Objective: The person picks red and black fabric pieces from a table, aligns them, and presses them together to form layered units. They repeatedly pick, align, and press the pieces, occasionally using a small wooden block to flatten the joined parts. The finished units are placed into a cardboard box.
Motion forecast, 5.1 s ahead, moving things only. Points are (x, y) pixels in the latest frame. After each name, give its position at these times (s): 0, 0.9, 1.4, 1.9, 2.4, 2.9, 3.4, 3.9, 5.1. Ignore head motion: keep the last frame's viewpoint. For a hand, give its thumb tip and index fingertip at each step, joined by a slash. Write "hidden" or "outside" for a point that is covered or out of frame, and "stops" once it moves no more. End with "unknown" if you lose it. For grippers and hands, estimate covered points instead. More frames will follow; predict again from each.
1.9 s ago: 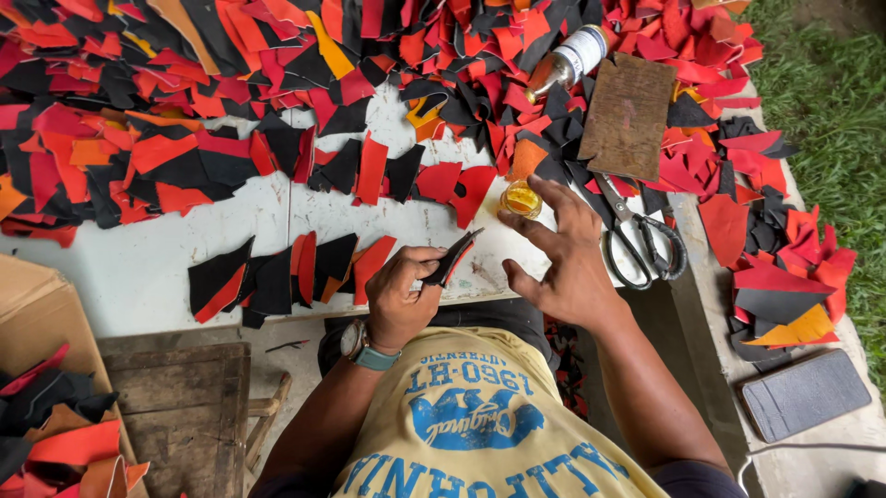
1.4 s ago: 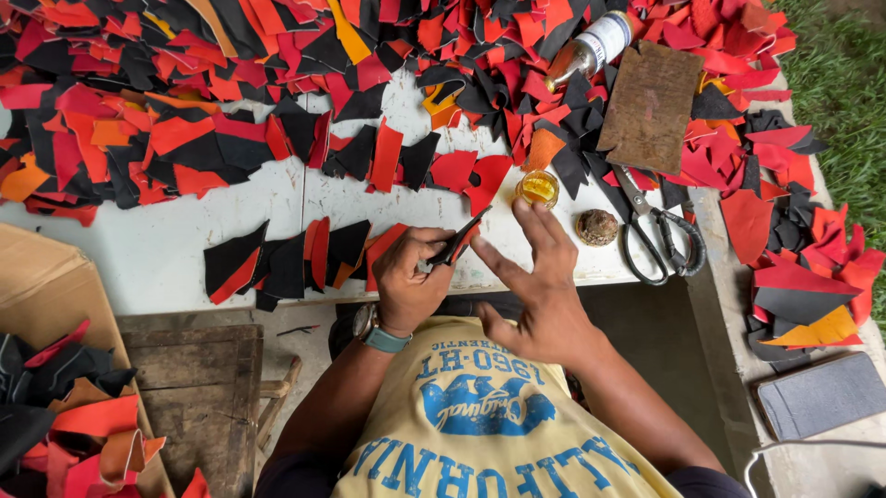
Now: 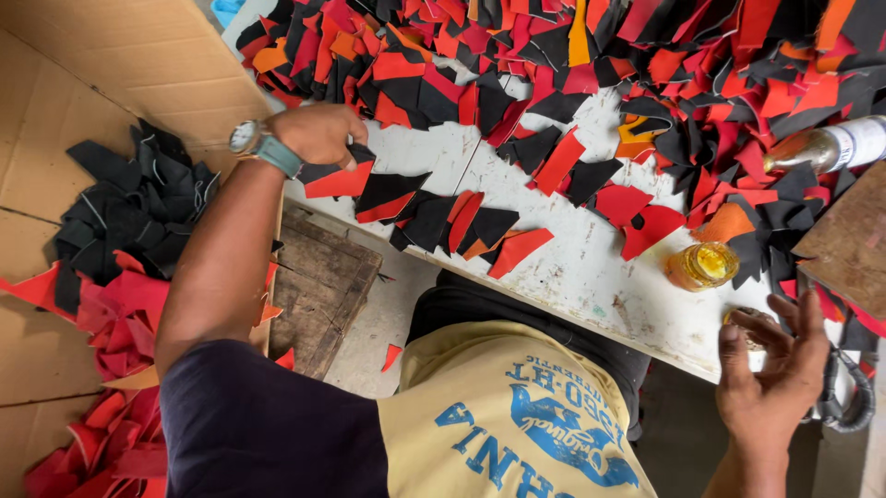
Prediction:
small black fabric piece with red stripe: (339, 173) (321, 180) (334, 174) stops
small glass jar of yellow glue: (703, 266) (703, 266) (703, 266) (703, 266) (612, 336) (625, 231) (640, 286) (660, 243) (606, 116)
glue-crusted brown jar lid: (748, 326) (747, 330) (788, 298) (704, 257) (665, 325) (666, 207) (680, 261) (716, 225) (616, 94)
left hand: (350, 169)/(356, 149) (331, 181)/(336, 167) (330, 139)/(319, 113) (497, 224)/(493, 210) (592, 315)/(604, 290) (636, 256)/(612, 224) (660, 317)/(644, 278) (658, 291)/(633, 239) (534, 360)/(529, 341)
right hand: (729, 330)/(803, 308) (751, 350)/(807, 320) (780, 316)/(813, 298) (661, 265)/(704, 246) (628, 366)/(649, 304) (641, 239)/(671, 214) (669, 296)/(676, 279) (668, 246)/(747, 191) (735, 255)/(728, 266)

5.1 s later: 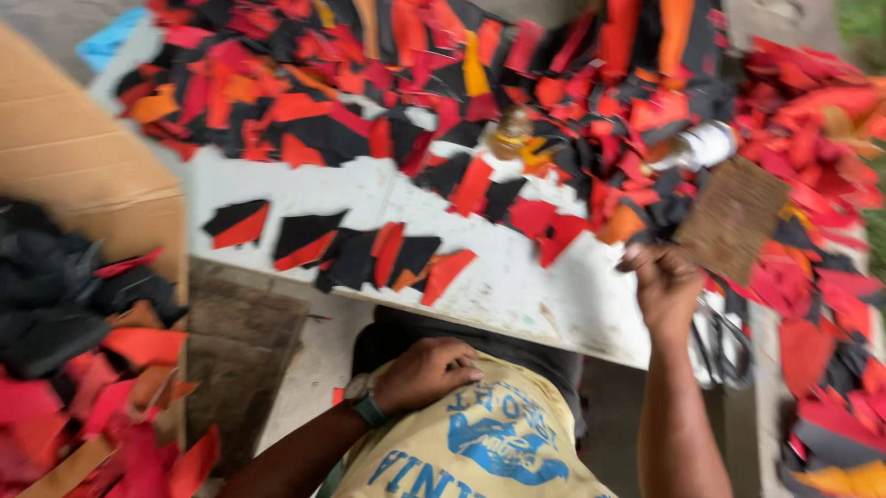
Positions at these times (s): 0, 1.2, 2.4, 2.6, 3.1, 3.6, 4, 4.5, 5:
flat brown rectangular board: (732, 220) (680, 287) (572, 309) (582, 296) (590, 298) stops
red and black fabric piece with wavy red strip: (559, 237) (559, 237) (563, 221) (556, 231) (569, 232) (549, 250) (587, 249) (571, 279) (558, 302)
left hand: (480, 376)/(473, 358) (493, 370)/(492, 350) (532, 231)/(528, 229) (529, 242)/(526, 240) (524, 259)/(521, 254) (514, 252)/(518, 243) (507, 243)/(505, 228) (542, 291)/(547, 275) (532, 297)/(549, 284)
right hand: (636, 248)/(632, 259) (669, 352)/(701, 334) (561, 289)/(596, 248) (598, 235)/(646, 187) (617, 213)/(616, 163) (548, 249)/(593, 212) (607, 258)/(649, 228) (579, 285)/(622, 244) (566, 306)/(566, 247)

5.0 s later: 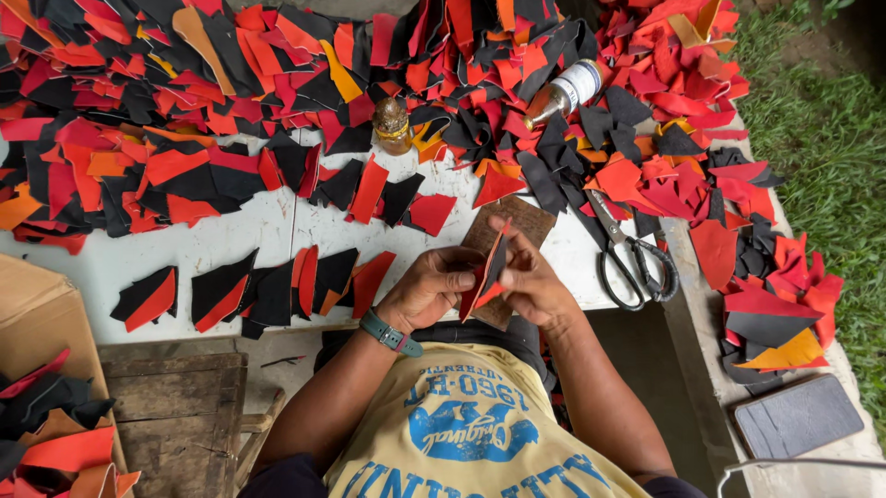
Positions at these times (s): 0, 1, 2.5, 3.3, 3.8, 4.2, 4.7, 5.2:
red and black fabric piece with wavy red strip: (489, 274) (461, 264) (502, 278) (502, 278) (503, 274) (501, 266) (498, 253) (498, 253)
left hand: (469, 276)/(484, 258) (468, 234)/(467, 226) (451, 322)/(434, 270) (458, 323)/(471, 298) (440, 303)/(439, 296) (439, 303)/(438, 296) (442, 300)/(438, 287) (458, 297)/(452, 257)
right hand: (502, 274)/(492, 218) (498, 326)/(527, 274) (544, 318)/(561, 280) (526, 323)/(550, 276) (514, 343)/(538, 287) (509, 344)/(539, 289) (569, 310)/(583, 285) (601, 296)/(609, 275)

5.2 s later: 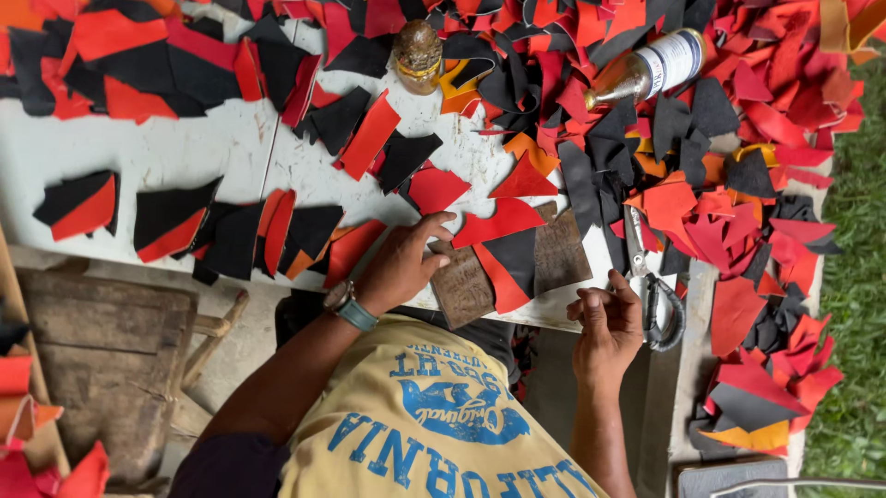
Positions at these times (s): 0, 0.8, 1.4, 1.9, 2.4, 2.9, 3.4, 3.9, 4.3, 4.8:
left hand: (446, 260)/(451, 217) (421, 249)/(426, 221) (500, 281)/(510, 259) (497, 287)/(523, 247) (476, 274)/(479, 244) (438, 282)/(444, 266) (465, 322)/(476, 281) (461, 321)/(477, 290) (468, 316)/(485, 285) (482, 329)/(488, 293)
right hand: (593, 298)/(609, 277) (560, 294)/(559, 282) (559, 292)/(582, 266) (553, 288)/(604, 253) (516, 290)/(574, 235) (523, 298)/(583, 242) (520, 302)/(579, 247) (526, 304)/(571, 251) (526, 305)/(570, 253) (535, 302)/(572, 254)

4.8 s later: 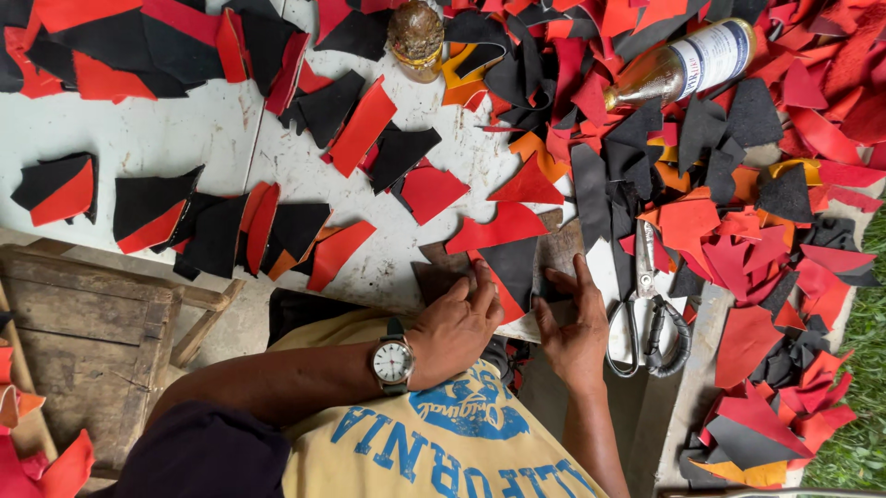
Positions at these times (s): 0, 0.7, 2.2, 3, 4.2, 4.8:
red and black fabric piece with wavy red strip: (504, 253) (500, 255) (500, 201) (507, 241) (472, 245) (455, 248)
left hand: (479, 325)/(487, 289) (426, 291)/(432, 270) (475, 230)/(482, 212) (476, 253)/(483, 233) (467, 246)/(473, 225) (452, 239)/(453, 212)
right hand: (536, 303)/(579, 257) (550, 296)/(584, 262) (495, 301)/(489, 272) (493, 261)/(519, 226) (477, 262)/(492, 239) (475, 268)/(480, 254)

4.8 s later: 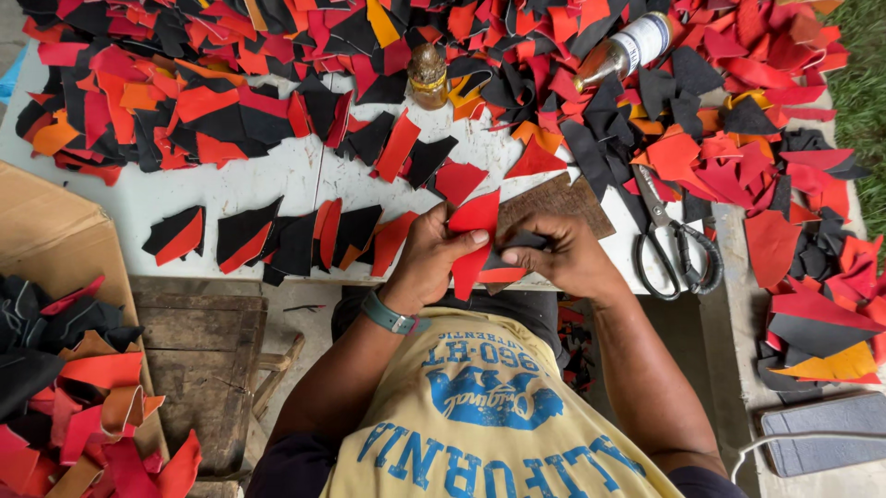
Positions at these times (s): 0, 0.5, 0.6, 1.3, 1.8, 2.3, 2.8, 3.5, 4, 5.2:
red and black fabric piece with wavy red strip: (487, 245) (484, 247) (488, 247) (486, 262) (490, 252) (488, 248) (487, 252) (516, 243) (515, 239) (607, 180)
left hand: (483, 235)/(479, 214) (482, 243)/(476, 207) (483, 242)/(476, 209) (477, 248)/(479, 230) (483, 230)/(485, 211) (491, 219)/(486, 206) (489, 217)/(488, 206) (516, 217)/(532, 182) (498, 244)/(486, 221) (271, 104)/(254, 82)
right hand: (508, 256)/(510, 244) (505, 259)/(513, 227) (501, 255)/(508, 218) (498, 262)/(502, 228) (506, 242)/(506, 227) (507, 227)/(504, 222) (507, 223)/(504, 221) (547, 248)/(565, 203) (542, 246)/(553, 226) (628, 179)/(637, 155)

